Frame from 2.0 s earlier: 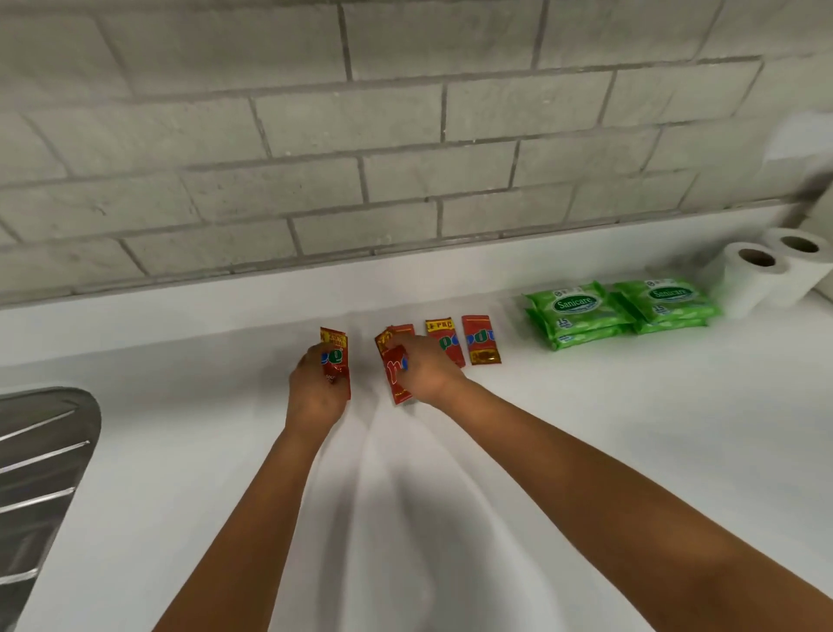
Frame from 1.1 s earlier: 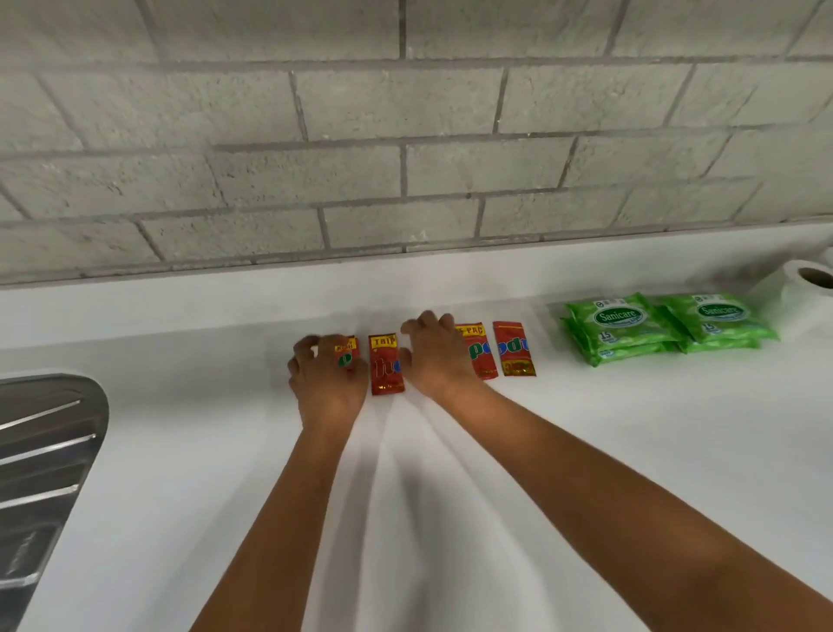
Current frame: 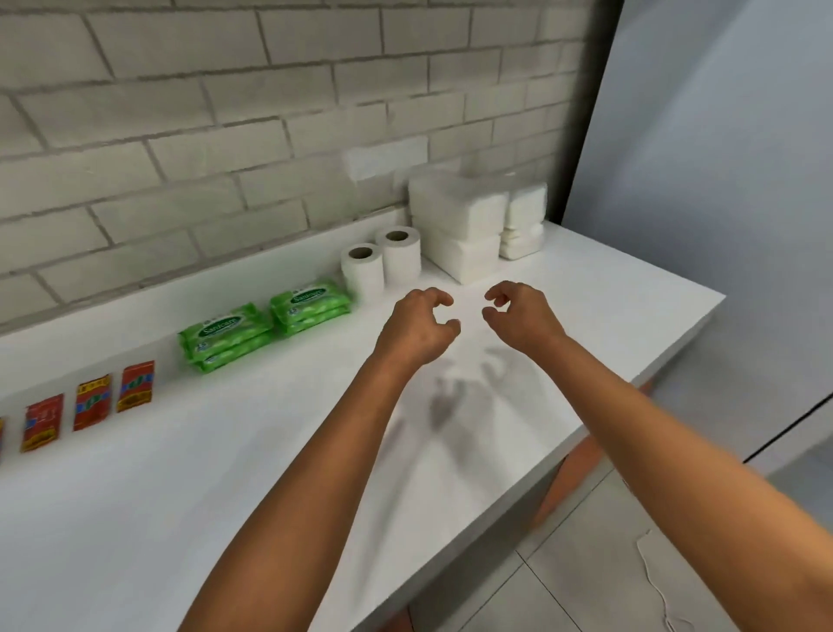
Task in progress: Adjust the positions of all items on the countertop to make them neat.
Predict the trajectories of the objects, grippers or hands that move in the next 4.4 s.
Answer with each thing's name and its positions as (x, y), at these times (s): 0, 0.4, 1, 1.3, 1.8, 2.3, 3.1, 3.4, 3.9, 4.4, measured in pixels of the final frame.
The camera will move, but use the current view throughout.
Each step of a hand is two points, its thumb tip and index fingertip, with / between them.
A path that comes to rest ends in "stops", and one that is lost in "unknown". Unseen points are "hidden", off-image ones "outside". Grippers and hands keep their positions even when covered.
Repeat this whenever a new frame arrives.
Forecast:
left hand: (458, 320)/(451, 298) (578, 302)/(570, 283) (573, 209)/(567, 196) (547, 184)/(541, 171) (478, 171)/(452, 181) (445, 195)/(437, 207) (454, 222)/(482, 215) (489, 233)/(458, 240) (488, 247)/(460, 240) (456, 191)/(457, 195)
right hand: (487, 310)/(486, 299) (597, 299)/(594, 291) (590, 215)/(587, 211) (567, 182)/(562, 177) (545, 161)/(538, 158) (541, 177)/(532, 179) (510, 202)/(513, 207) (548, 238)/(520, 225) (537, 243)/(515, 230) (519, 199)/(503, 208)

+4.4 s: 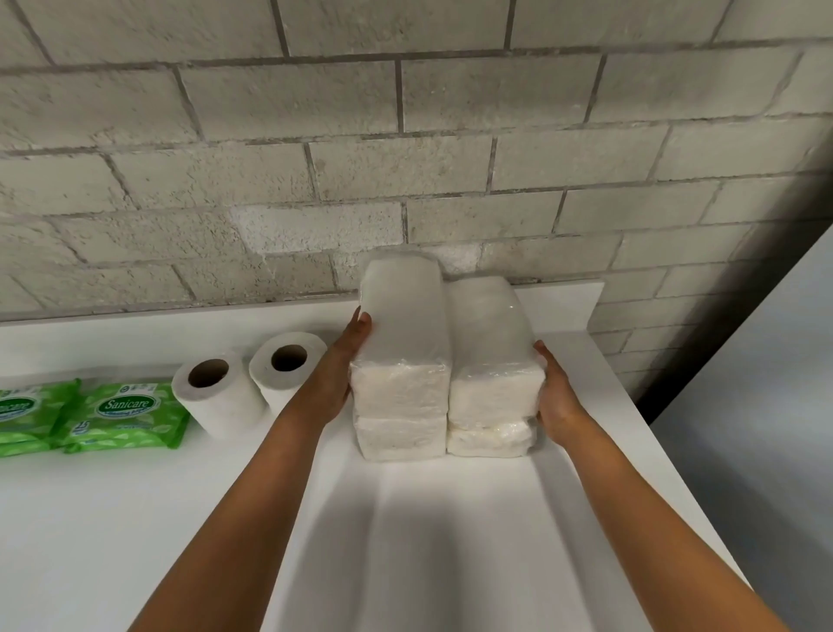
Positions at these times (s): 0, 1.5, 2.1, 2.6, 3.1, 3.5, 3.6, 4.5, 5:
left hand: (369, 318)/(392, 315) (401, 426)/(383, 394) (362, 405)/(349, 367) (386, 328)/(394, 327) (360, 298)/(393, 312) (371, 310)/(400, 319) (379, 311)/(405, 320) (328, 312)/(334, 303) (243, 329)/(255, 310)
right hand: (529, 348)/(497, 352) (483, 437)/(489, 408) (525, 409)/(538, 359) (505, 344)/(507, 326) (540, 313)/(505, 321) (520, 318)/(495, 334) (519, 322)/(495, 336) (555, 286)/(546, 269) (409, 302)/(395, 282)

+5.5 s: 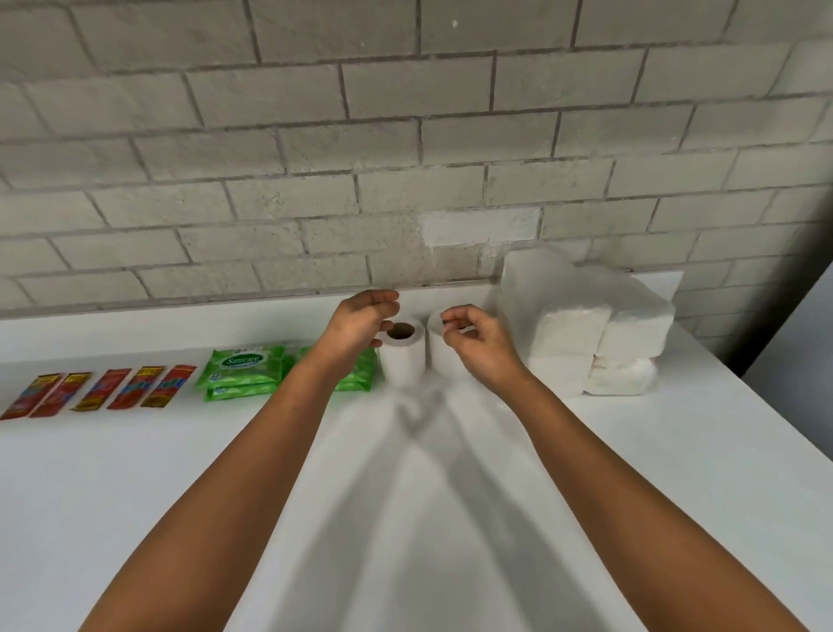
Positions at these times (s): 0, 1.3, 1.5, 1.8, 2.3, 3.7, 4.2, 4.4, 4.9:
larger toilet paper roll: (444, 344) (456, 334) (458, 335) stops
stack of green wet wipe packs: (354, 373) (354, 373) (354, 373) (354, 373) (354, 373) (354, 373) (328, 367) (328, 366) (318, 363)
left hand: (392, 307)/(397, 294) (425, 351)/(393, 328) (425, 348)/(397, 324) (425, 353)/(394, 337) (420, 360)/(392, 337) (187, 375)/(179, 374) (238, 357)/(232, 359) (249, 360)/(245, 358) (237, 364)/(224, 349)
right hand: (443, 334)/(436, 322) (434, 356)/(465, 328) (438, 363)/(464, 330) (445, 368)/(474, 340) (451, 366)/(477, 341) (324, 401)/(349, 378) (338, 389)/(357, 361) (345, 386)/(353, 359) (327, 378)/(346, 358)

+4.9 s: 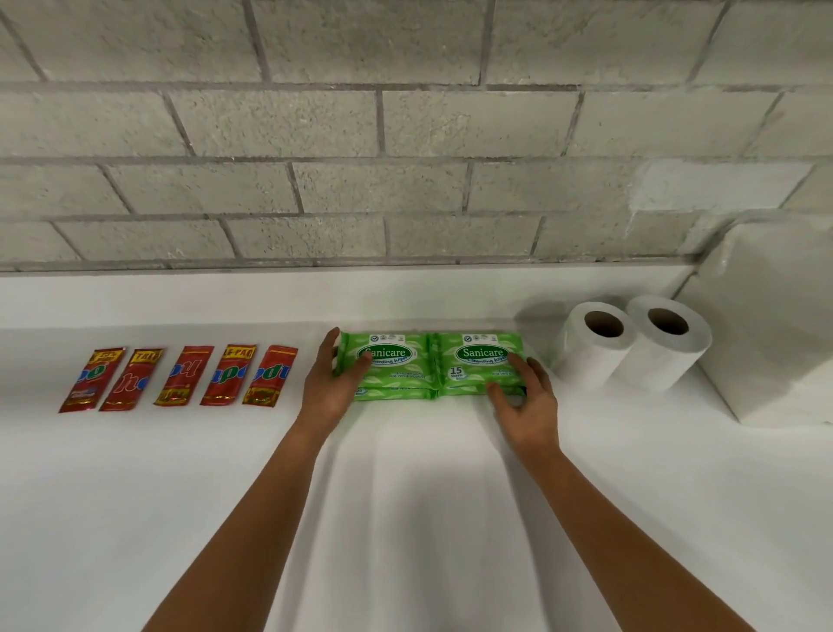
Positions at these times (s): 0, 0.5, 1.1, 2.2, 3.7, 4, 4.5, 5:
left hand: (368, 358)/(340, 333) (373, 396)/(353, 362) (375, 397)/(354, 362) (363, 402)/(340, 358) (260, 473)/(269, 441) (189, 457)/(206, 432) (215, 380)/(229, 361) (215, 377)/(223, 360)
right hand: (490, 383)/(507, 355) (496, 385)/(504, 358) (495, 385)/(504, 358) (497, 391)/(508, 360) (328, 497)/(326, 470) (276, 487)/(270, 467) (266, 393)/(277, 378) (259, 388)/(275, 376)

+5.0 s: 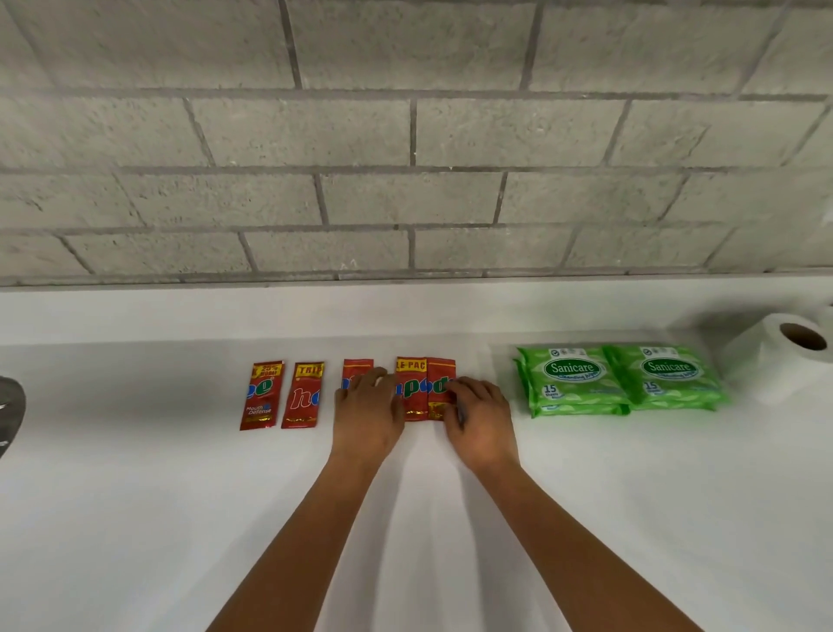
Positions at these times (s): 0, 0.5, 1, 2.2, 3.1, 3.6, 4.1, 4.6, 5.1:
red sachet with yellow top: (262, 395) (262, 395) (262, 395) (265, 387) (314, 383) (322, 379) stops
red sachet with yellow bottom: (355, 374) (370, 382) (381, 388) stops
left hand: (400, 391)/(396, 374) (380, 400)/(365, 379) (369, 401)/(362, 380) (273, 422)/(263, 400) (352, 415)/(354, 393) (330, 409)/(323, 395) (341, 412)/(342, 390) (348, 413)/(346, 394) (348, 416)/(356, 387)
right hand: (449, 403)/(447, 389) (442, 406)/(444, 388) (440, 413)/(440, 394) (440, 411)/(442, 395) (439, 412)/(440, 394) (440, 411)/(441, 395) (432, 414)/(433, 395) (422, 427)/(419, 411) (419, 430)/(413, 406)

